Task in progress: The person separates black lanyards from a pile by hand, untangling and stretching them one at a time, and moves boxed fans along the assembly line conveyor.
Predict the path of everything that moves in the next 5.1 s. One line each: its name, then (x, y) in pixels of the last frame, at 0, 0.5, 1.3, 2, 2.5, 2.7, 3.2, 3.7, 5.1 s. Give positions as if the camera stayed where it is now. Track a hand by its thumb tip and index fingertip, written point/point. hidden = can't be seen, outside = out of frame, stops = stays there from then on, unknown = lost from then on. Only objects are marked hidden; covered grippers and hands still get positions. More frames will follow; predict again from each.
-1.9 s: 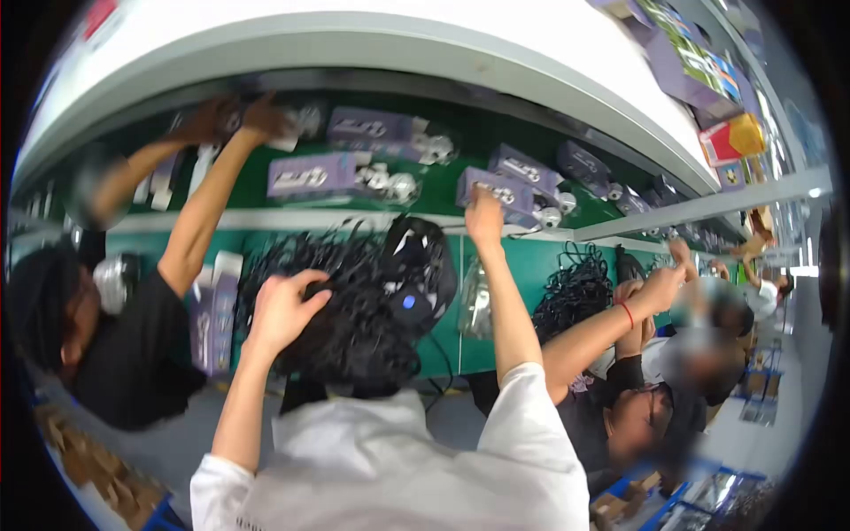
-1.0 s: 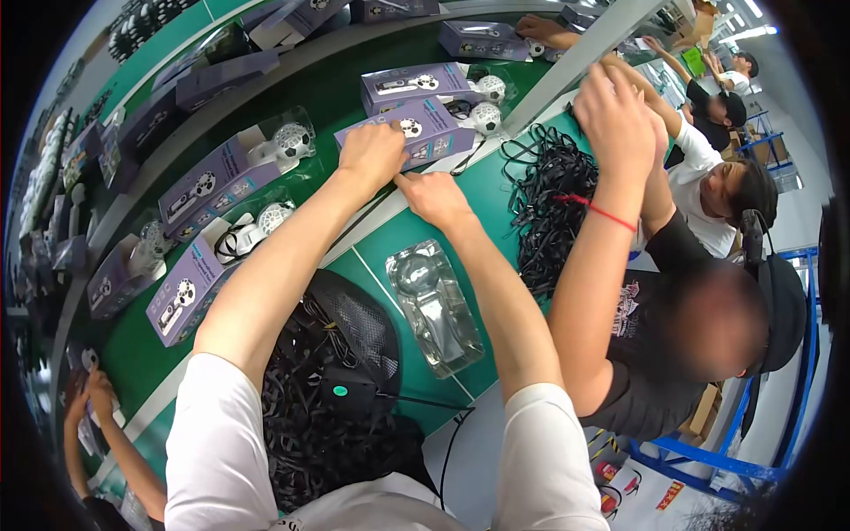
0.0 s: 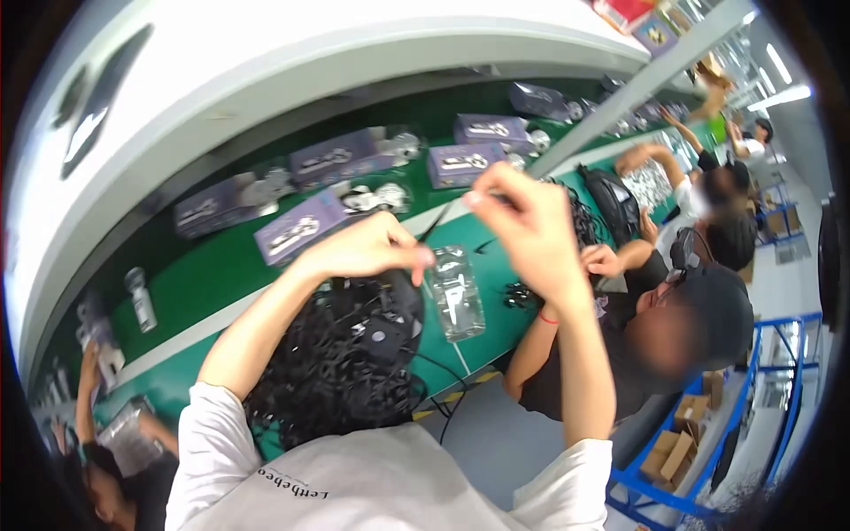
black lanyard: (441, 220) outside (290, 479) (245, 416) (203, 398) (200, 366) (185, 362) hidden (166, 303)
right hand: (476, 199)/(482, 200) (234, 485)/(248, 477) (305, 472)/(306, 462) (328, 404)/(317, 346) (232, 405)/(231, 390) (205, 331)/(210, 338) (301, 116)/(290, 122) (361, 186)/(367, 188) (204, 428)/(210, 426)

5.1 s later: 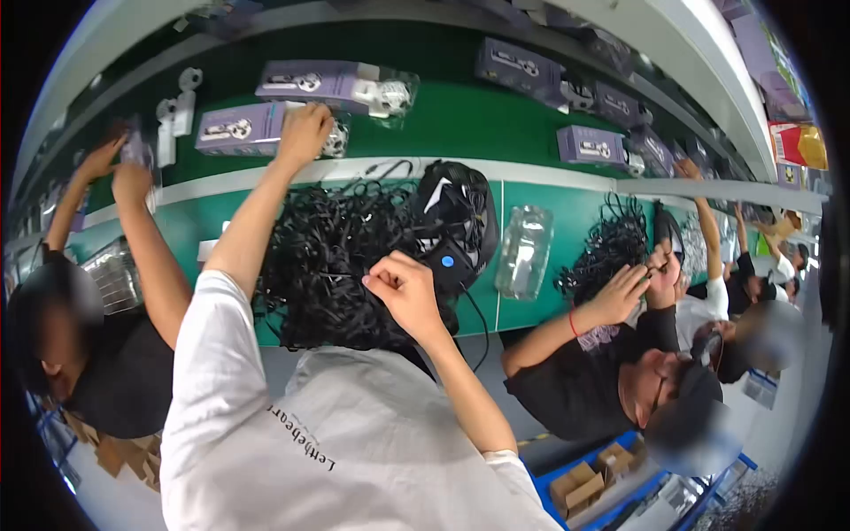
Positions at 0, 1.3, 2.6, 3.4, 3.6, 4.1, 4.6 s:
black lanyard: (323, 122) (348, 127) (348, 127) hidden hidden hidden hidden
black lanyard: (365, 277) (301, 430) (181, 237) hidden hidden hidden hidden
black lanyard: hidden hidden (357, 290) (78, 361) (108, 345) (130, 419) (167, 400)
left hand: (332, 121)/(327, 117) (214, 468)/(194, 444) (185, 233)/(176, 270) unknown
right hand: (369, 281)/(380, 281) (397, 412)/(400, 407) (356, 293)/(367, 296) (141, 288)/(166, 234) (143, 340)/(161, 330) (127, 470)/(124, 458) (164, 417)/(121, 360)

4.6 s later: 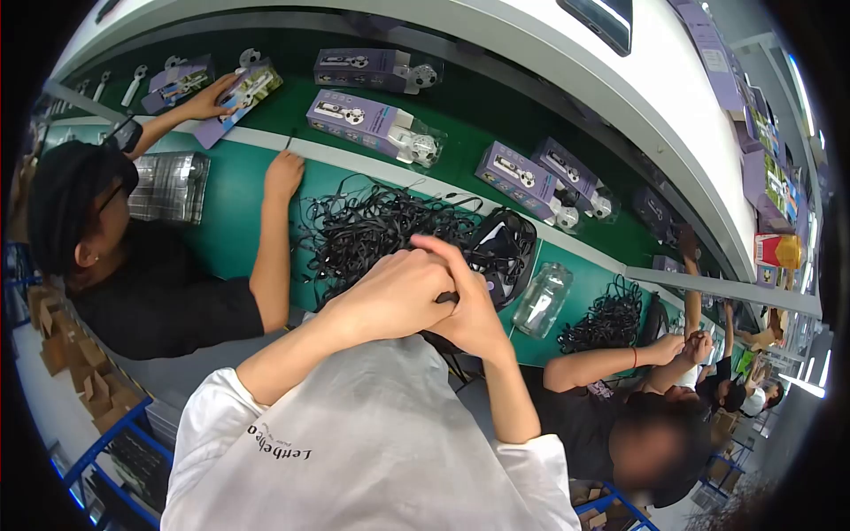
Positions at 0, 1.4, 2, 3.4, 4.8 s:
black lanyard: (448, 297) (373, 265) (321, 313) (332, 179) (436, 148)
left hand: (443, 303)/(438, 297) (372, 252)/(409, 264) (337, 319)/(323, 326) (346, 202)/(320, 214) (378, 215)/(383, 187)
right hand: (408, 318)/(416, 241) (365, 283)/(368, 279) (344, 311)/(337, 294) (360, 238)/(341, 245) (402, 166)/(417, 175)

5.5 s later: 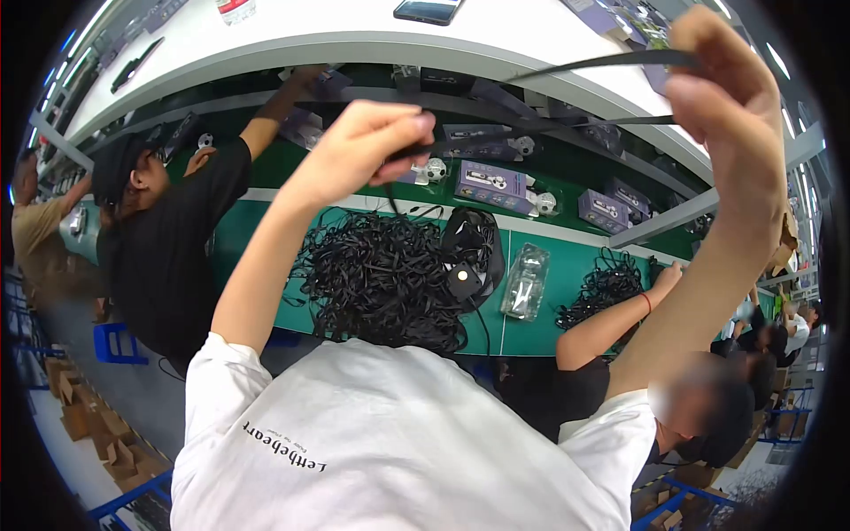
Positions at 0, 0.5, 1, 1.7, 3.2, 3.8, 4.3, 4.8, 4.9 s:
black lanyard: (558, 126) (607, 149) (376, 255) (289, 229) (226, 194) (249, 164) (314, 144) stops
clear plastic tray: (525, 281) (525, 281) (525, 281) (525, 281) (525, 281) (415, 298) (419, 290) (439, 265) (439, 265)
left hand: (428, 117)/(416, 159) (419, 203)/(415, 225) (355, 247)/(338, 269) (309, 255)/(330, 182) (248, 200)/(256, 205) (270, 185)/(262, 198) (319, 158)/(324, 152) (287, 196)/(294, 175) (300, 192)/(302, 166)
right hand: (703, 75)/(675, 42) (721, 123)/(700, 52) (367, 308)/(360, 292) (331, 256)/(339, 244) (340, 273)/(333, 265) (332, 294)/(338, 295) (382, 311)/(417, 292) (336, 299)/(343, 304) (338, 298)/(344, 302)

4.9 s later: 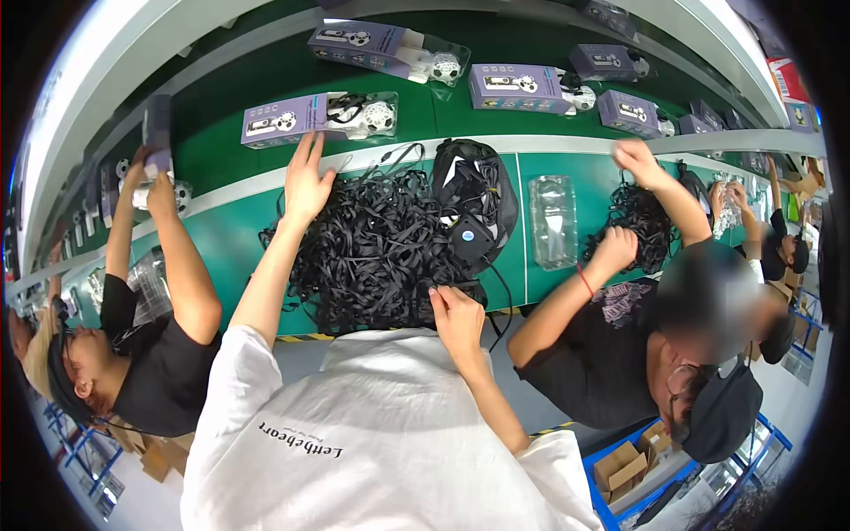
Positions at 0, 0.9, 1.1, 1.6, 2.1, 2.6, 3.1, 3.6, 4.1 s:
black lanyard: (433, 289) (418, 246) (419, 159) (363, 217) (231, 349) (253, 378) (275, 402) (279, 364) (256, 381)
left hand: (330, 168)/(322, 133) (415, 318)/(432, 280) (397, 330)/(418, 338) (178, 455)/(141, 419) (169, 452)/(148, 427) (277, 443)/(223, 378) (268, 456)/(257, 444) (229, 414)/(247, 407) (228, 380)/(230, 392)
right hand: (435, 292)/(441, 294) (392, 316)/(410, 314) unknown

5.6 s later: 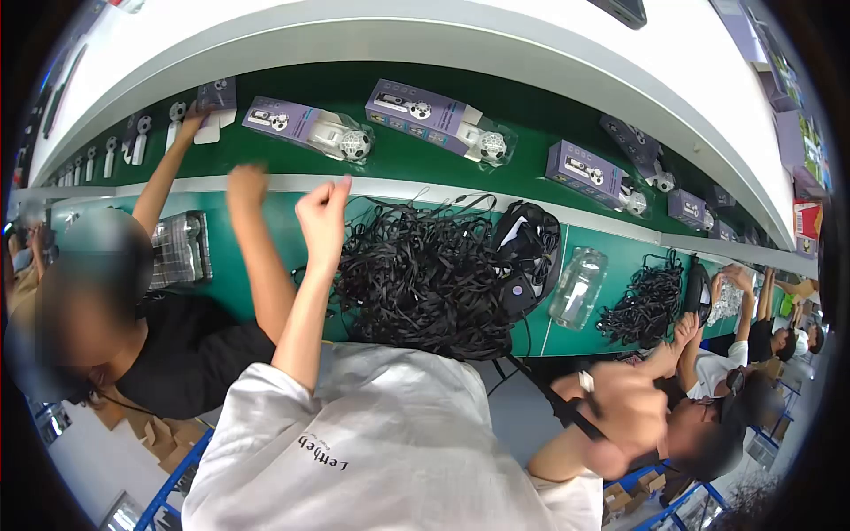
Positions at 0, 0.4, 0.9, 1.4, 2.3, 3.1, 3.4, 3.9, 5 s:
black lanyard: (332, 194) (360, 133) (370, 134) (370, 134) (370, 134) (370, 134) (370, 134) (370, 134) hidden
black lanyard: (558, 402) (534, 468) (548, 403) hidden (396, 377) (233, 308) (229, 289) (246, 142) hidden
black lanyard: hidden hidden hidden hidden hidden hidden (409, 303) (374, 316) (58, 283)
left hand: (346, 181)/(331, 212) (367, 133)/(359, 126) (434, 397)/(470, 375) unknown

